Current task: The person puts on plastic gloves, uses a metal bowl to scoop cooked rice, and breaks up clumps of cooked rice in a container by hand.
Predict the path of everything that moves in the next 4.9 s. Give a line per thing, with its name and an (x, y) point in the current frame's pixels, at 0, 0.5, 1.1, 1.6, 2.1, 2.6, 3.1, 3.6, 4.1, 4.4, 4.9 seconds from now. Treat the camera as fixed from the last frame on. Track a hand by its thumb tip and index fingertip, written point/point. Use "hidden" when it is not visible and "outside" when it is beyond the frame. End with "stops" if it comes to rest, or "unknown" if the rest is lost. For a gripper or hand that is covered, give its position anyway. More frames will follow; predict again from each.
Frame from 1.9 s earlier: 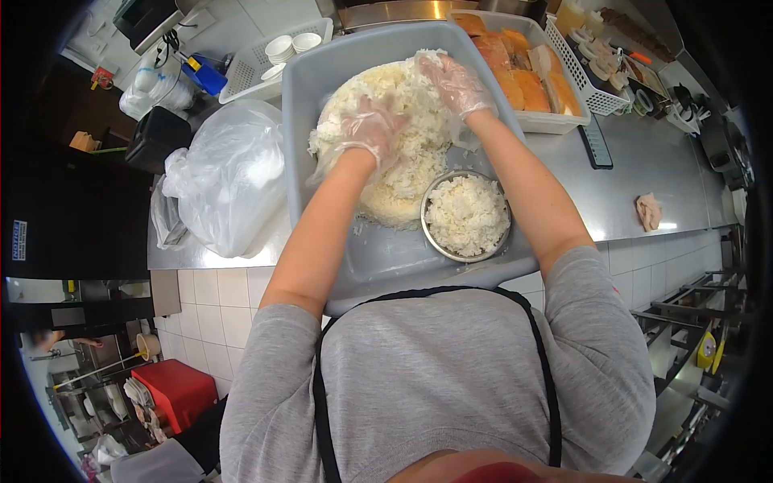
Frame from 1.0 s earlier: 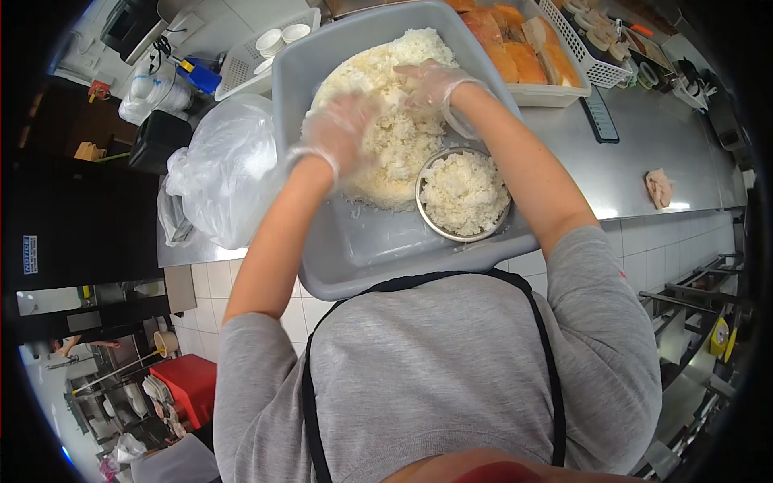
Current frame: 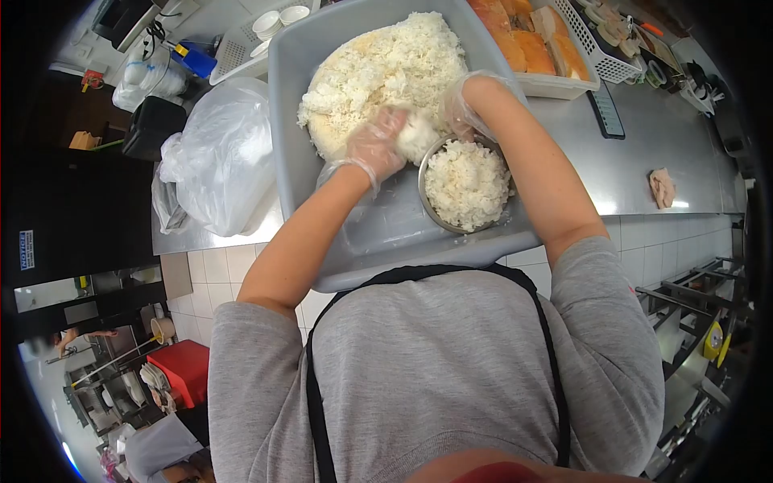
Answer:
mound of cooked white rice: (386, 92) (377, 94) (379, 86) (371, 86) (366, 83) (374, 89) (379, 89) (380, 88) (377, 89) (376, 89) (384, 92)
left hand: (400, 150)/(405, 116) (375, 104)/(353, 72) (308, 45)/(314, 47) (311, 45)/(298, 52) (330, 45)/(325, 34) (360, 47)/(374, 42) (381, 59)/(378, 58) (402, 55)/(387, 56) (344, 33)/(387, 39) (373, 51)/(356, 45) (369, 62)/(351, 35)
right hand: (461, 138)/(457, 122) (436, 133)/(436, 119) (396, 134)/(378, 105) (376, 60)/(403, 41) (374, 58)/(383, 7) (371, 63)/(372, 33) (380, 36)/(406, 28) (386, 57)/(386, 29) (368, 75)/(378, 45) (372, 66)/(379, 37) (411, 30)/(426, 11)

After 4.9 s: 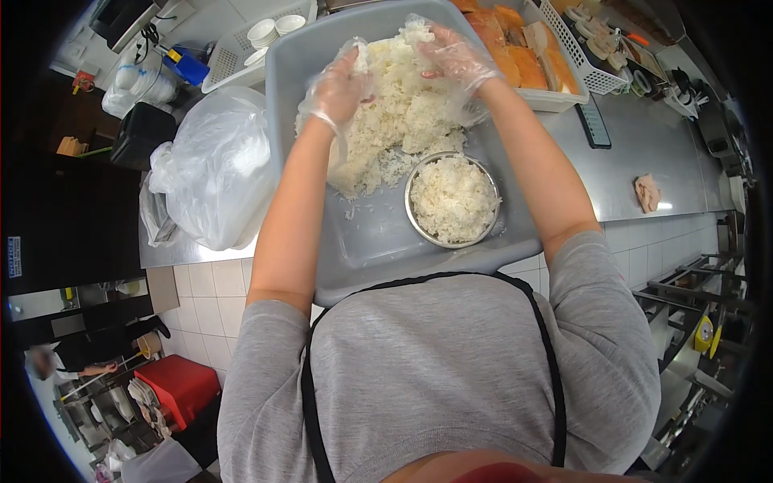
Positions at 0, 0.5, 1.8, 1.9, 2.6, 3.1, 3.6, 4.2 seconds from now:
left hand: (371, 75)/(353, 47) (430, 129)/(449, 106) (382, 69)/(371, 48) (378, 65)/(377, 55) (353, 53)/(337, 60) (377, 70)/(376, 54) (393, 81)/(380, 60) (393, 102)/(401, 74)
right hand: (414, 44)/(427, 25) (429, 48)/(440, 18) (381, 83)/(384, 52) (382, 82)/(379, 54) (394, 56)/(399, 50) (384, 75)/(367, 61) (396, 51)/(402, 34) (418, 72)/(410, 53)

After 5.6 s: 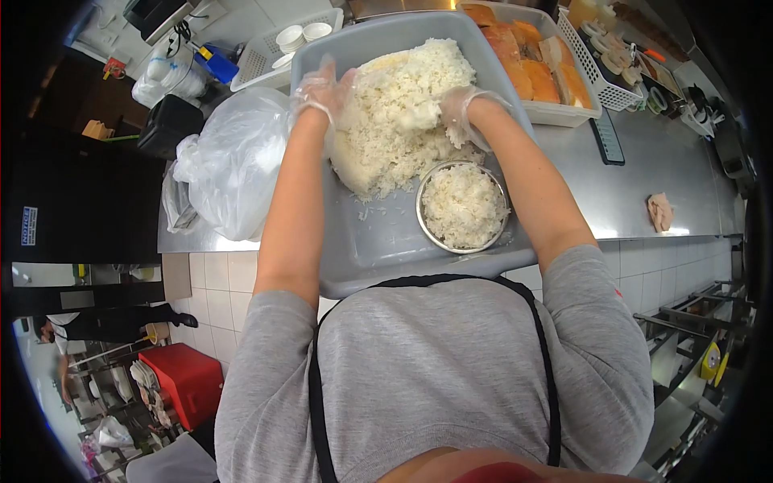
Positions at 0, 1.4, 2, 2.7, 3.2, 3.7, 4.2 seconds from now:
left hand: (356, 71)/(330, 62) (351, 100)/(343, 98) (361, 68)/(369, 77) (380, 83)/(349, 76) (395, 97)/(368, 59) (411, 106)/(408, 59) (407, 53)/(358, 10)
right hand: (450, 125)/(447, 120) (424, 105)/(410, 90) (413, 97)/(401, 84) (404, 141)/(402, 107) (403, 143)/(407, 123) (405, 152)/(405, 127) (391, 93)/(404, 39)

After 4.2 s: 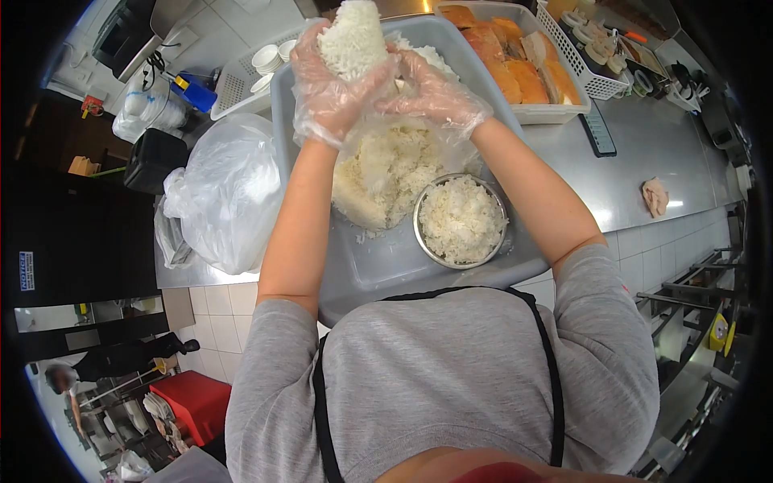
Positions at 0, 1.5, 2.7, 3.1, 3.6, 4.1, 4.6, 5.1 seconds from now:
mound of cooked white rice: (389, 126) (392, 139) (396, 139) (399, 141) (398, 139) (392, 139) (402, 137) (407, 135)
left hand: (391, 72)/(334, 29) (376, 92)/(364, 90) (380, 77)/(384, 70) (392, 87)/(366, 71) (407, 112)/(395, 83) (381, 108)/(375, 81) (388, 111)/(370, 81) (383, 79)/(383, 73)
right hand: (378, 117)/(385, 54) (402, 114)/(407, 81) (394, 99)/(404, 66) (410, 106)/(413, 45) (419, 105)/(407, 82) (409, 100)/(399, 68) (408, 117)/(400, 93) (396, 122)/(393, 70)

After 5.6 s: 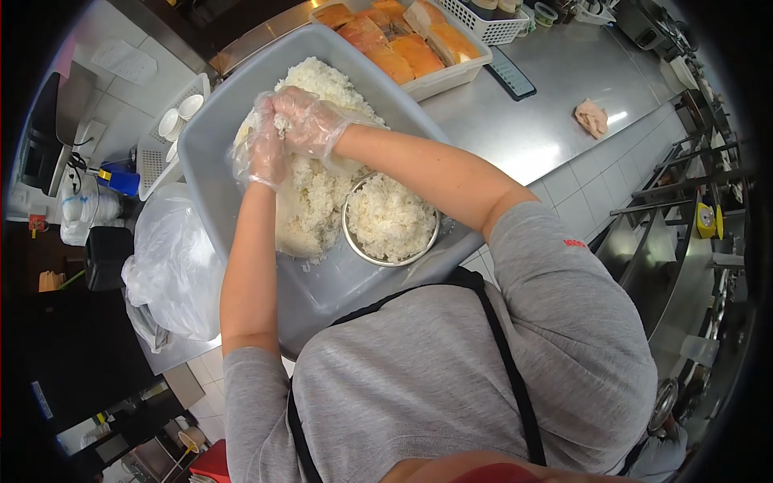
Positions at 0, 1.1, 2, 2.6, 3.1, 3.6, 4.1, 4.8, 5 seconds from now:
mound of cooked white rice: (307, 152) (304, 160) (300, 160) (300, 161) (298, 159) (298, 157) (295, 153) (290, 158) (291, 164)
left hand: (263, 105)/(283, 102) (294, 121)/(263, 90) (321, 169)/(292, 128) (259, 114)/(242, 102) (250, 125)/(228, 119) (318, 188)/(301, 140) (373, 145)/(363, 115) (243, 128)/(259, 120) (236, 121)/(268, 110)
right hand: (282, 135)/(264, 106) (292, 102)/(273, 80) (325, 132)/(301, 125) (287, 103)/(281, 71) (309, 136)/(270, 129) (306, 108)/(281, 91) (288, 93)/(284, 54) (258, 151)/(246, 129) (262, 119)/(264, 107)

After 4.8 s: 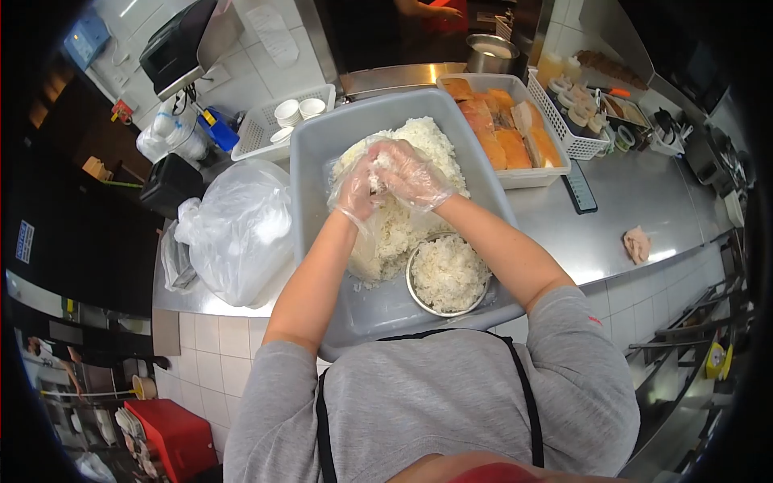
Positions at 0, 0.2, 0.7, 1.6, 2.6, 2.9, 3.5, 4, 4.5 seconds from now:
left hand: (370, 149)/(382, 149) (370, 141)/(394, 145) (382, 156)/(380, 137) (380, 201)/(377, 162) (386, 188)/(375, 166) (385, 170)/(380, 162) (379, 150)/(384, 144) (378, 165)/(377, 139) (385, 205)/(377, 168)
right hand: (377, 173)/(375, 152) (389, 150)/(392, 141) (393, 168)/(397, 138) (417, 204)/(384, 179) (419, 181)/(433, 157) (382, 199)/(389, 168) (389, 163)/(407, 143) (397, 157)/(397, 139) (397, 160)/(406, 146)

